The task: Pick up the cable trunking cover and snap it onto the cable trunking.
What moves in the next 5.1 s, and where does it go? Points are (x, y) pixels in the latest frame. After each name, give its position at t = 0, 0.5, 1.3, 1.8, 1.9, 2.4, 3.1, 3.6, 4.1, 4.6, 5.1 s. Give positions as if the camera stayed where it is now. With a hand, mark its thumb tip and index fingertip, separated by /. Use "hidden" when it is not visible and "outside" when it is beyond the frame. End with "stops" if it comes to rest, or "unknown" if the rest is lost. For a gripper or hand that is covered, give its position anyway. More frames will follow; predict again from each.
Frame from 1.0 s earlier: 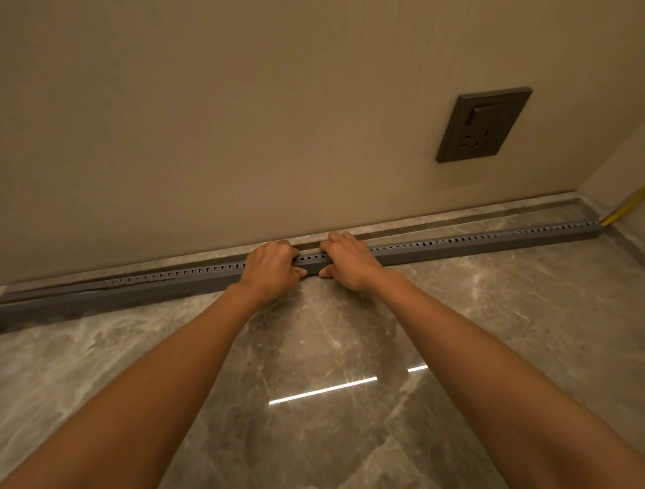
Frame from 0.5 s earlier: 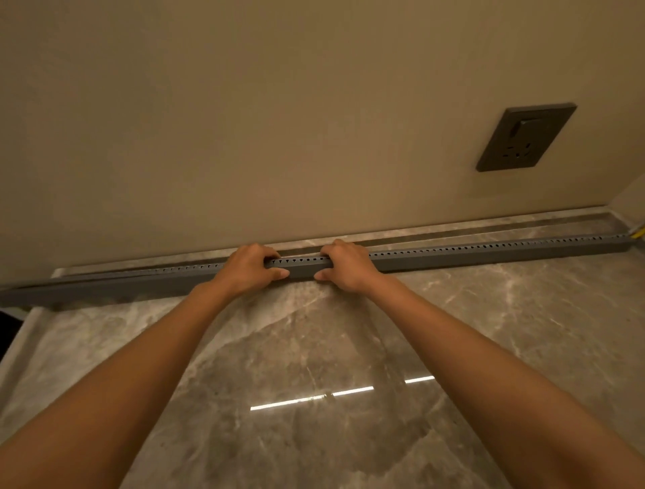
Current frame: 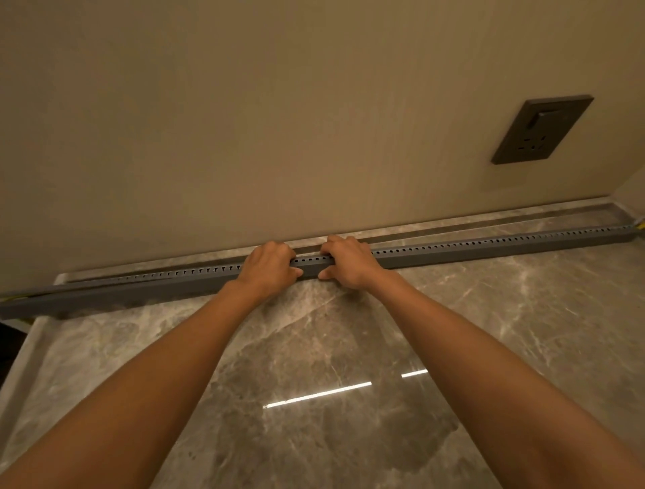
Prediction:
grey slotted cable trunking with cover: (304, 267) (297, 267) (295, 266) (290, 269) (290, 268) (290, 269) (272, 272) (257, 274) (249, 275) (254, 269) (291, 263)
left hand: (300, 265)/(291, 263) (260, 268)/(257, 266) (239, 278)/(240, 264) (183, 288)/(185, 276) (184, 288)/(185, 274) (171, 292)/(170, 278) (111, 294)/(115, 275) (40, 293)/(34, 283) (35, 289)/(26, 287) (41, 280)/(35, 273) (106, 283)/(108, 277)
right hand: (317, 271)/(322, 255) (287, 277)/(296, 262) (253, 282)/(265, 270) (195, 286)/(210, 273) (197, 286)/(211, 271) (188, 290)/(207, 274) (122, 297)/(140, 283) (77, 301)/(103, 291) (67, 300)/(90, 291) (83, 295)/(98, 271) (202, 275)/(207, 268)

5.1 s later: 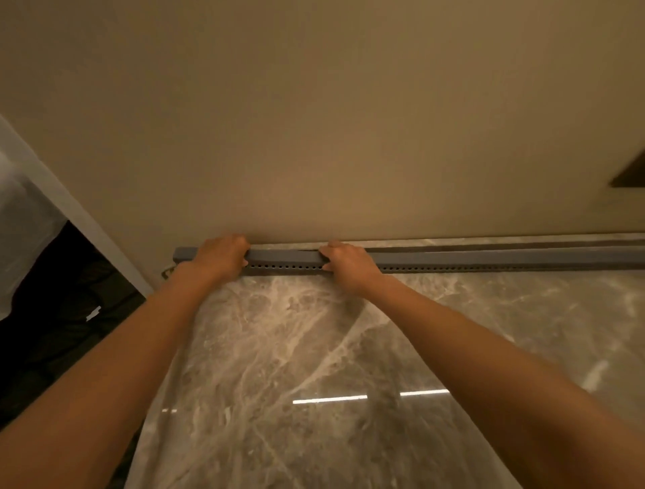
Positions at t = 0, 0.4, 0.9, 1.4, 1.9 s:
grey slotted cable trunking with cover: (408, 259) (415, 262) (458, 261) (530, 262) (527, 255)
left hand: (244, 257)/(241, 253) (332, 265)/(331, 250) (500, 268)/(486, 257) (548, 263)/(536, 252) (532, 266)/(528, 258)
right hand: (326, 261)/(325, 255) (435, 274)/(424, 245) (600, 273)/(584, 242) outside outside

